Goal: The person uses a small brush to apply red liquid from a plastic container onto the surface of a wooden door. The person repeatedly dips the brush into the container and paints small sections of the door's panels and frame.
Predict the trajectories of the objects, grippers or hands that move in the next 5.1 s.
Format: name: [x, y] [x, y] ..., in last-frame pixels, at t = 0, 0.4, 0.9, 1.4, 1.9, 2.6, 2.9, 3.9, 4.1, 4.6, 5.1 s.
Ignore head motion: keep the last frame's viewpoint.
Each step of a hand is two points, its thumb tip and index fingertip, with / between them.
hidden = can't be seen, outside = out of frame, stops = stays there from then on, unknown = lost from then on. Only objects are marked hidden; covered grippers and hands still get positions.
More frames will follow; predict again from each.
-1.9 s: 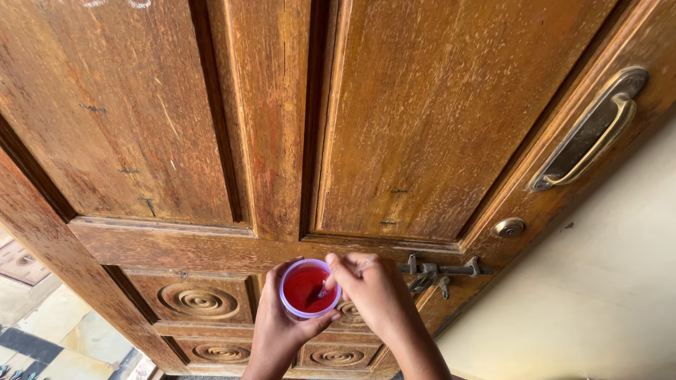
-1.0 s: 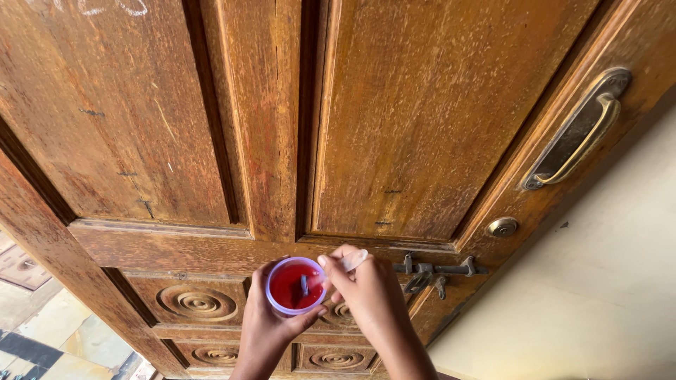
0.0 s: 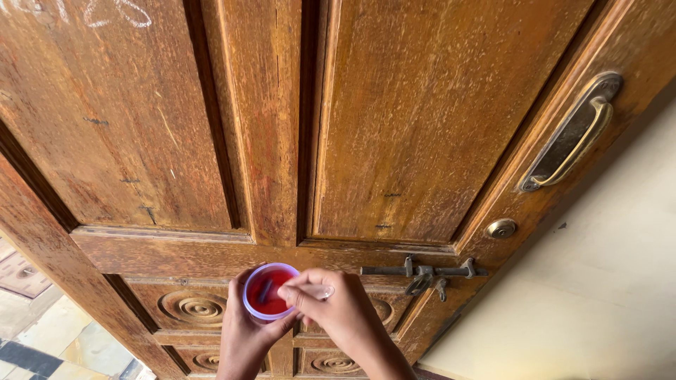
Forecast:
small purple plastic cup: [272, 291] [274, 297] [290, 295] [312, 291] [327, 299] [343, 303] [343, 308] [331, 300] [306, 303] [285, 297] [300, 274]
small brush with blue bristles and clear handle: [300, 290] [307, 300] [329, 299] [355, 283] [404, 277] [424, 277] [420, 280] [373, 301] [364, 307] [359, 301] [392, 241]
left hand: [300, 307]/[262, 269] [304, 314]/[264, 274] [320, 316]/[276, 273] [344, 309]/[296, 268] [363, 316]/[304, 275] [382, 322]/[322, 282] [380, 326]/[322, 285] [361, 316]/[314, 277] [335, 319]/[287, 281] [315, 310]/[260, 281] [330, 290]/[278, 261]
right hand: [281, 293]/[281, 294] [288, 302]/[292, 310] [319, 298]/[320, 307] [352, 277]/[346, 287] [409, 260]/[400, 281] [430, 263]/[422, 281] [430, 263]/[421, 282] [374, 314]/[365, 302] [365, 325]/[362, 309] [357, 318]/[355, 302] [388, 268]/[386, 255]

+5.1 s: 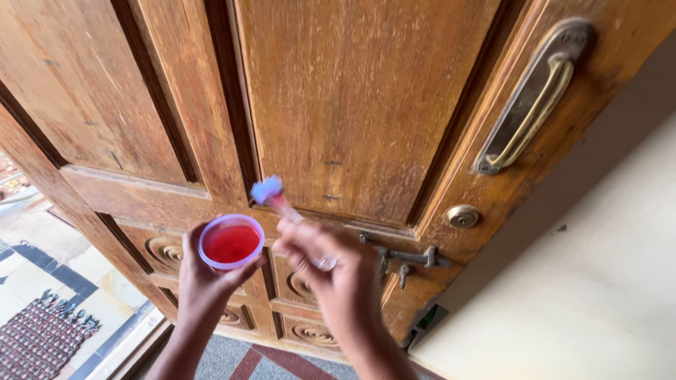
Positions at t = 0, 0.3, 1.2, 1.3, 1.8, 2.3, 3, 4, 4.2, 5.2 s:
small purple plastic cup: [231, 242] [209, 243] [209, 240] [209, 243] [197, 240] [230, 250] [244, 291] [245, 304] [246, 307] [249, 311]
small brush with blue bristles and clear handle: [293, 218] [346, 101] [307, 234] [305, 232] [325, 112] [324, 212] [356, 148] [374, 154] [365, 191] [362, 227]
left hand: [259, 262]/[212, 226] [237, 262]/[196, 227] [230, 260]/[199, 222] [229, 264]/[201, 223] [222, 259]/[184, 222] [257, 274]/[215, 231] [274, 315]/[227, 268] [274, 325]/[226, 281] [275, 329]/[228, 284] [283, 334]/[234, 284]
right hand: [281, 246]/[283, 232] [319, 144]/[334, 128] [285, 238]/[302, 238] [291, 236]/[301, 240] [297, 151]/[313, 132] [291, 243]/[312, 223] [331, 181]/[342, 159] [344, 198]/[359, 172] [340, 223]/[352, 206] [351, 233]/[354, 248]

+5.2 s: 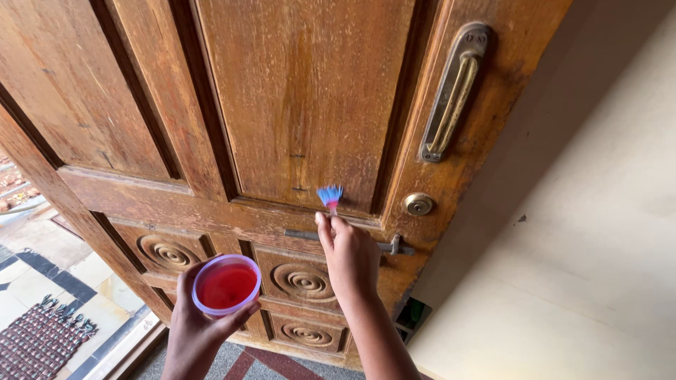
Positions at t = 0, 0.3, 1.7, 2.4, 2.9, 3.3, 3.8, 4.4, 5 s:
small purple plastic cup: [226, 285] [229, 287] [223, 287] [214, 289] [219, 295] [215, 297] [199, 295] [167, 285] [148, 261]
small brush with blue bristles and clear handle: [333, 211] [357, 170] [353, 169] [359, 162] [354, 179] [358, 207] [326, 202] [284, 203] [255, 127]
left hand: [256, 306]/[214, 262] [258, 308]/[217, 264] [252, 305]/[205, 265] [243, 309]/[200, 270] [247, 312]/[205, 272] [244, 315]/[201, 274] [228, 313]/[188, 273] [195, 302]/[154, 266] [173, 280]/[145, 241]
right hand: [321, 216]/[326, 231] [353, 181]/[347, 187] [329, 195]/[333, 186] [329, 188]/[334, 183] [329, 207]/[333, 198] [327, 219]/[337, 221] [299, 210]/[310, 207] [251, 241]/[271, 219] [225, 162]/[232, 137]

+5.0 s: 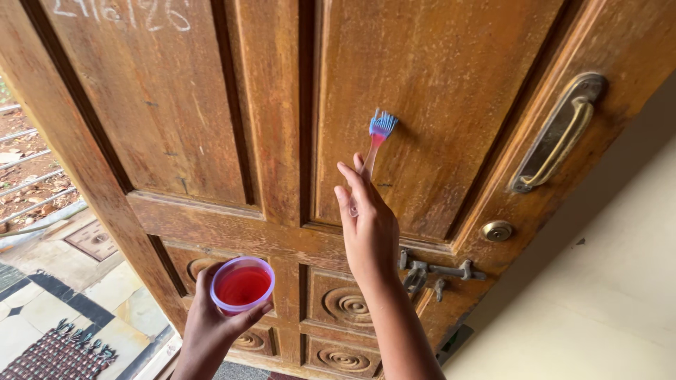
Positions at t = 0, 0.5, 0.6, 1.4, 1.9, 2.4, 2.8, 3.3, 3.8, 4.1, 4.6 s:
small purple plastic cup: [242, 285] [230, 296] [227, 299] [223, 291] [217, 293] [226, 291] [226, 286] [233, 282] [241, 280] stops
small brush with blue bristles and clear handle: [371, 158] [350, 251] [353, 249] [358, 235] [374, 173] [335, 217] [366, 197] [392, 201] [383, 231] [384, 233] [387, 223]
left hand: [269, 304]/[234, 265] [254, 316]/[221, 274] [251, 320]/[220, 278] [245, 310]/[216, 270] [240, 312]/[209, 272] [247, 311]/[219, 272] [247, 303]/[222, 267] [254, 300]/[228, 265] [262, 302]/[235, 263] stops
right hand: [341, 190]/[346, 167] [323, 256]/[328, 251] [324, 251]/[327, 248] [329, 251]/[334, 244] [359, 185]/[356, 183] [307, 243]/[309, 237] [378, 192]/[371, 188] [368, 228]/[387, 206] [369, 256]/[381, 236] [373, 256]/[382, 239] [390, 237]/[387, 229]

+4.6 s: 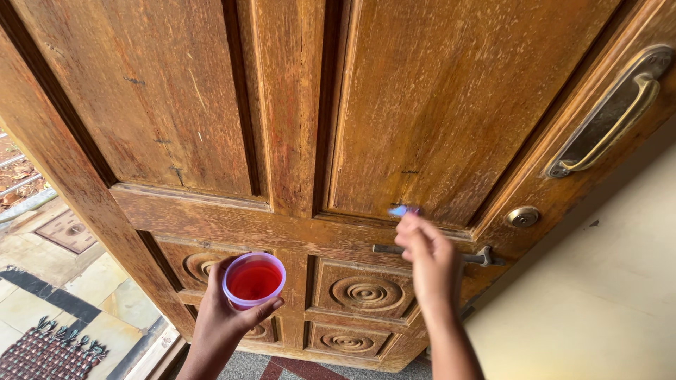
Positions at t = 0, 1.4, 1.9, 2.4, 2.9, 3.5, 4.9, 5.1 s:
small purple plastic cup: [254, 280] [322, 284] [337, 307] [336, 313] [353, 329] [356, 324] [368, 330] [370, 333]
small brush with blue bristles and clear handle: [410, 212] [483, 182] [435, 240] [409, 310] [405, 315] [405, 325] [421, 314] [423, 312]
left hand: [280, 300]/[244, 259] [352, 303]/[306, 263] [372, 326]/[319, 285] [371, 337]/[315, 290] [391, 354]/[338, 303] [397, 347]/[338, 297] [411, 354]/[343, 302] [412, 359]/[342, 305]
right hand: [414, 226]/[409, 218] [468, 201]/[453, 196] [424, 255]/[414, 253] [443, 321]/[407, 345] [397, 316]/[397, 321] [401, 314]/[395, 324] [414, 295]/[408, 307] [414, 288]/[406, 303]

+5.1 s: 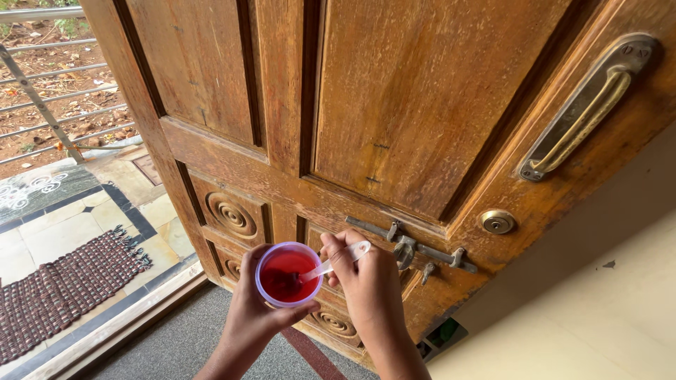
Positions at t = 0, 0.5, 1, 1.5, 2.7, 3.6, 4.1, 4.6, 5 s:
small purple plastic cup: [289, 274] [295, 274] [297, 277] [301, 276] [317, 273] [329, 274] [318, 276] [312, 274] [298, 269]
small brush with blue bristles and clear handle: [331, 264] [336, 263] [329, 261] [343, 255] [344, 253] [366, 259] [366, 256] [366, 252] [354, 245]
left hand: [316, 307]/[276, 246] [325, 310]/[283, 245] [325, 312]/[283, 247] [330, 310]/[286, 247] [345, 310]/[304, 248] [356, 312]/[317, 246] [347, 313]/[306, 249] [338, 311]/[301, 248] [326, 304]/[286, 244]
right hand: [325, 238]/[322, 254] [328, 239]/[328, 258] [324, 234]/[329, 253] [344, 223]/[344, 252] [347, 222]/[334, 256] [370, 223]/[359, 255] [371, 220]/[364, 253] [372, 215]/[365, 247] [363, 208]/[356, 240]

